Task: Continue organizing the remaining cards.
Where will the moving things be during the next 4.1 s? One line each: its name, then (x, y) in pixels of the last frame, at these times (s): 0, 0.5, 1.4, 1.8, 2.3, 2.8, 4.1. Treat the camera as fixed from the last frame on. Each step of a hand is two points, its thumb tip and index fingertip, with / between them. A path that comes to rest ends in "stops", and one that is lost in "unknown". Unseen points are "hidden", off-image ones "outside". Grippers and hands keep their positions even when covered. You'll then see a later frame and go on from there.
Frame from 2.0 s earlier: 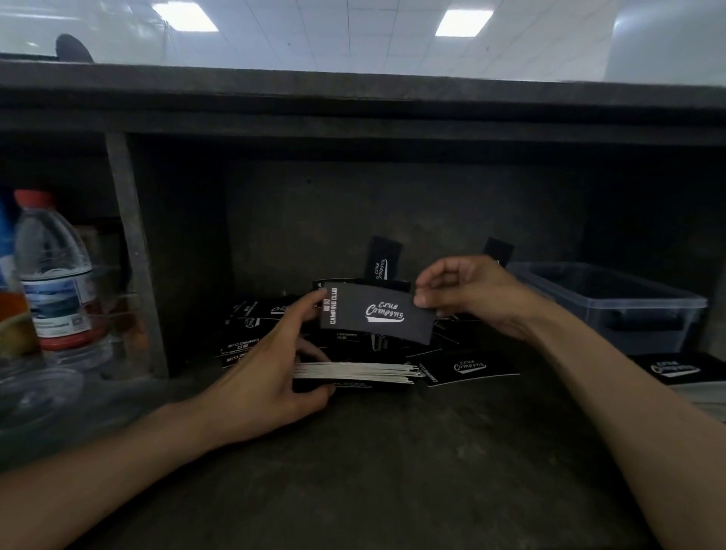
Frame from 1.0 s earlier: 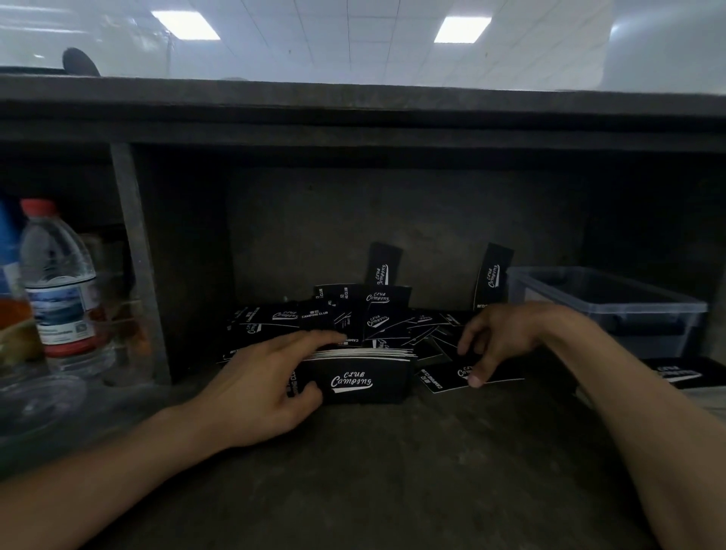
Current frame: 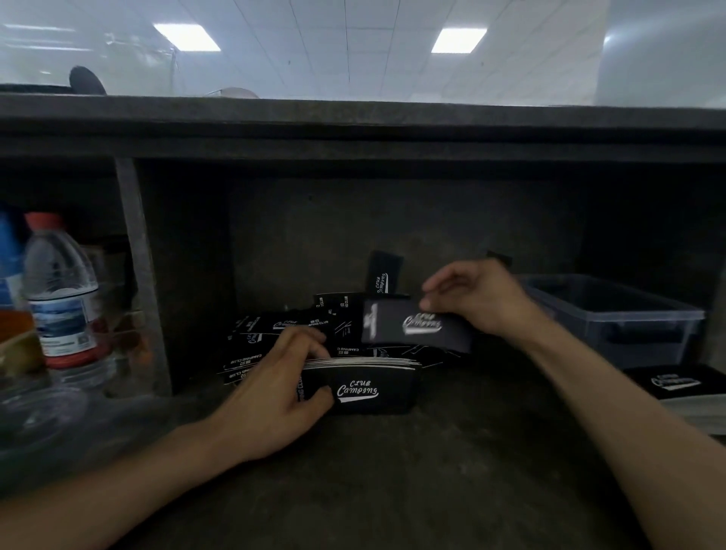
stack of black cards: (357, 386) (277, 328) (289, 352) (299, 362) (391, 392) (377, 391) (376, 389)
left hand: (331, 394)/(328, 364) (244, 330)/(248, 311) (256, 342)/(262, 333) (272, 361)/(279, 344) (364, 393)/(375, 378) (349, 399)/(353, 380) (352, 401)/(361, 378)
right hand: (422, 311)/(426, 294) (323, 348)/(327, 306) (317, 402)/(315, 343) (368, 372)/(362, 340) (431, 346)/(438, 332) (440, 303)/(439, 292) (439, 299)/(433, 284)

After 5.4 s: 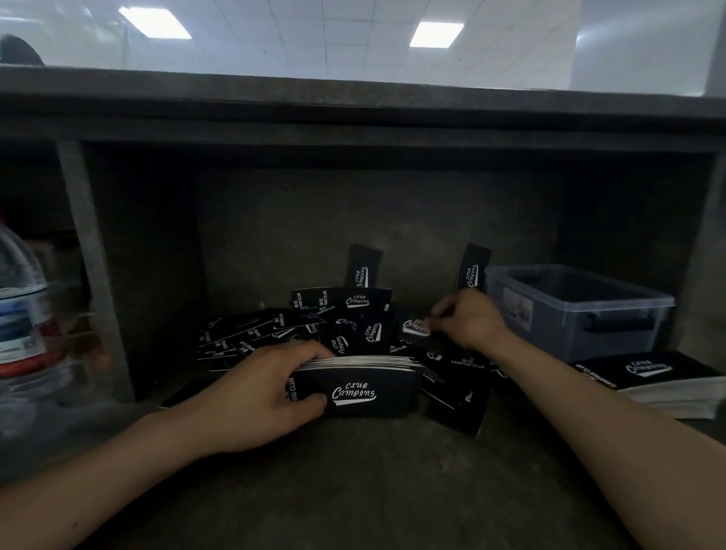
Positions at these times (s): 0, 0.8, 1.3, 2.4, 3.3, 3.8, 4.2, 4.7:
left hand: (329, 399)/(344, 370) (332, 402)/(345, 369) (331, 398)/(343, 367) (329, 394)/(347, 365) (326, 394)/(345, 344) (325, 396)/(341, 349) (324, 399)/(347, 341) (326, 396)/(342, 330)
right hand: (424, 324)/(432, 323) (382, 354)/(370, 329) (393, 351)/(395, 323) (411, 365)/(420, 355) (417, 308)/(413, 307) (397, 335)/(371, 337) (383, 357)/(375, 349) (384, 355)/(382, 337)

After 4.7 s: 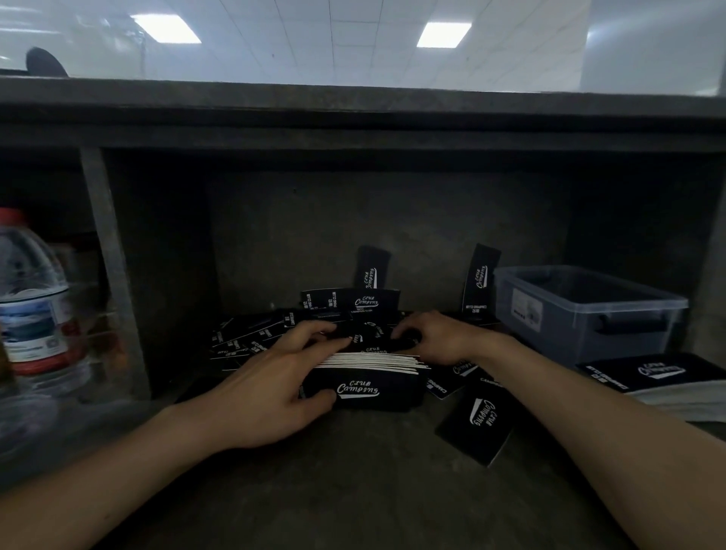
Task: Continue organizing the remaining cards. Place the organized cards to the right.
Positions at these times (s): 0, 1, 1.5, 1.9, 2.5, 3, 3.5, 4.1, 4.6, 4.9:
stack of black cards: (362, 381) (371, 381) (519, 343) (651, 364) stops
stack of black cards: hidden hidden hidden hidden hidden hidden (379, 335) (344, 356) (346, 325) (315, 325)
left hand: (338, 395)/(352, 331) (337, 384)/(350, 342) (478, 336)/(480, 330) (623, 354)/(602, 340) (365, 347)/(342, 329) (328, 363)/(311, 338) (347, 352)/(341, 308) (324, 364)/(324, 362) (320, 319)/(329, 315) (282, 324)/(304, 309)
right hand: (394, 356)/(391, 338) (402, 386)/(396, 339) (546, 316)/(538, 301) (671, 336)/(671, 325) (436, 398)/(425, 367) (398, 358)/(384, 335) (375, 321)/(369, 306) (414, 362)/(407, 348) (375, 319)/(393, 297) (372, 353)/(351, 317)

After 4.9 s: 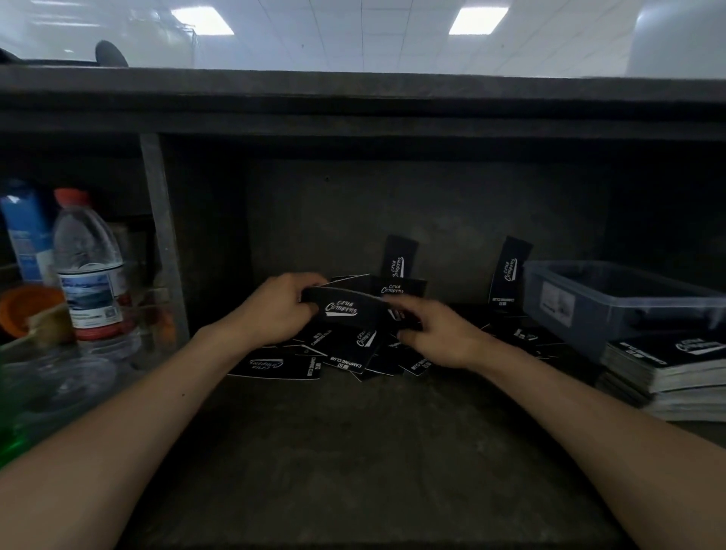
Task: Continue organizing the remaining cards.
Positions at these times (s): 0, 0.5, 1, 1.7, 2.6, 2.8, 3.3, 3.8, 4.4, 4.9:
stack of black cards: (345, 308) (350, 323) (361, 332) (368, 345) (395, 362) (388, 367) (397, 367) stops
black card with white logo: hidden (384, 384) (381, 347) hidden hidden hidden hidden hidden hidden hidden
left hand: (313, 306)/(335, 292) (317, 330)/(347, 316) (338, 317)/(358, 321) (344, 342)/(361, 345) (370, 366)/(389, 365) (363, 357)/(369, 369) (372, 373)/(385, 355) (378, 362)/(397, 343) (383, 364)/(398, 359) (377, 366)/(401, 341)
right hand: (398, 338)/(379, 303) (395, 369)/(390, 330) (411, 337)/(421, 324) (413, 346)/(420, 324) (432, 322)/(431, 314) (465, 375)/(447, 348) (447, 330)/(444, 330) (461, 328)/(428, 296) (448, 349)/(441, 327) (445, 333)/(458, 326)

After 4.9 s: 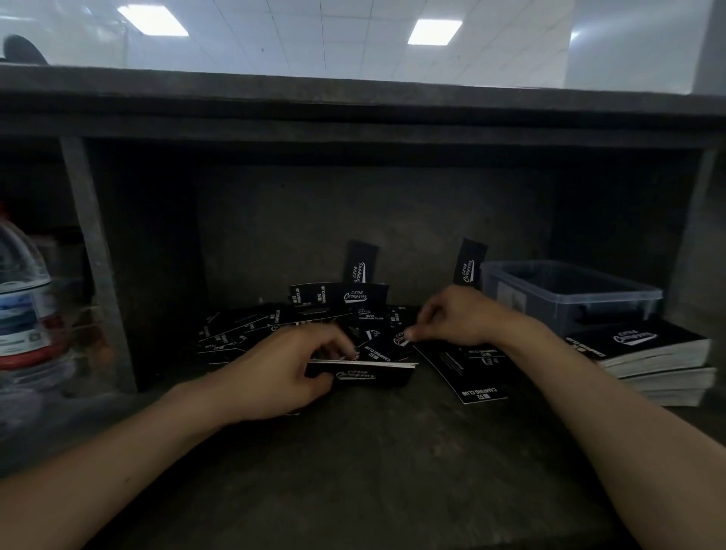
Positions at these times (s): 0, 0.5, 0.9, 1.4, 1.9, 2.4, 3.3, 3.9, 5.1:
stack of black cards: (360, 373) (360, 373) (355, 358) (358, 374) (363, 369) stops
black card with white logo: (466, 376) (426, 306) (382, 332) hidden hidden hidden hidden hidden hidden
left hand: (335, 376)/(359, 349) (339, 379)/(359, 365) (332, 360)/(327, 334) (339, 377)/(340, 370) (345, 381)/(345, 329) (345, 385)/(369, 358) (348, 386)/(368, 350) (347, 385)/(340, 337) (348, 379)/(356, 358)
right hand: (404, 337)/(418, 329) (437, 275)/(432, 251) (415, 349)/(395, 343) (405, 352)/(402, 330) (412, 298)/(398, 306) (426, 345)/(430, 323) (428, 341)/(432, 324) (404, 328)/(390, 334) (436, 345)/(451, 328)

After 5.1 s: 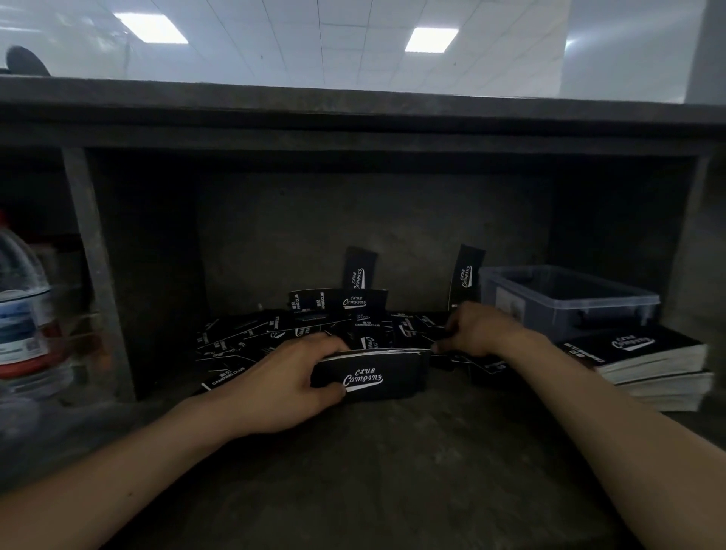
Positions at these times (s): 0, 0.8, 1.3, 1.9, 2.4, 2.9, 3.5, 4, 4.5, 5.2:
black card with white logo: hidden hidden hidden (436, 331) (395, 336) hidden hidden hidden hidden hidden
black card with white logo: hidden hidden hidden hidden hidden hidden hidden (426, 342) (396, 343) hidden
left hand: (348, 386)/(355, 364) (347, 389)/(346, 317) (346, 376)/(364, 362) (336, 388)/(341, 379) (333, 376)/(338, 314) (339, 385)/(364, 343) (340, 387)/(339, 304) (342, 385)/(345, 363) (343, 390)/(334, 305) (346, 387)/(358, 368)
right hand: (436, 351)/(451, 334) (424, 343)/(406, 335) (433, 348)/(448, 325) (435, 296)/(440, 297) (412, 322)/(410, 301) (438, 353)/(434, 335) (398, 327)/(383, 332) (433, 337)/(425, 321) (409, 331)/(398, 322) (422, 364)/(420, 335)

